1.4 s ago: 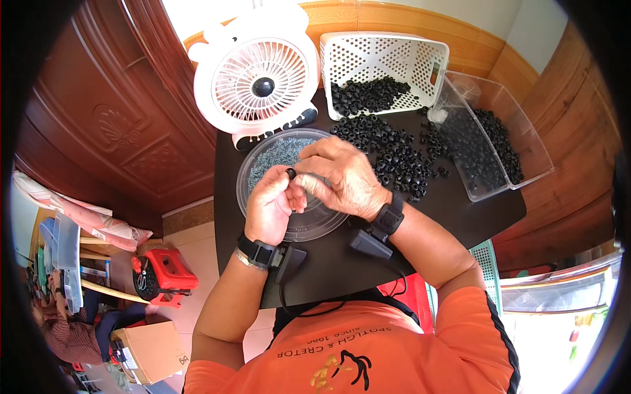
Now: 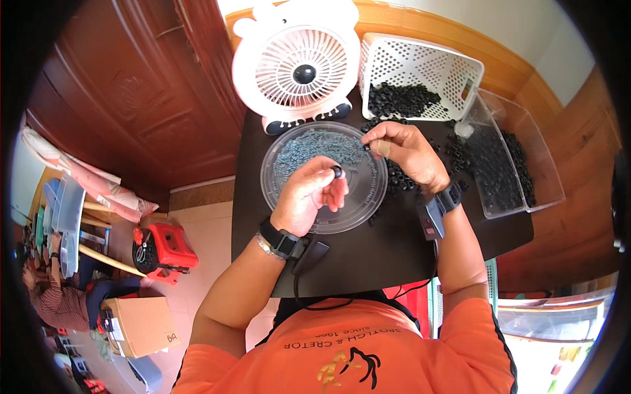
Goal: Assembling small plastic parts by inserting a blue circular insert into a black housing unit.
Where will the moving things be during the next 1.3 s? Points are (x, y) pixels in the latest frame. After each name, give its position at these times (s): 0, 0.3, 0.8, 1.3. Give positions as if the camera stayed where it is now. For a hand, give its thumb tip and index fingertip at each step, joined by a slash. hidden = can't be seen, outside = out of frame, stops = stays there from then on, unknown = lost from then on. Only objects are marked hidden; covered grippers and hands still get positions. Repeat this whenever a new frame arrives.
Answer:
small black plastic cap: (367, 148) (352, 158) (347, 168) hidden
right hand: (372, 147)/(365, 144) (357, 155)/(350, 155) (354, 162)/(346, 161) (350, 166)/(344, 166)

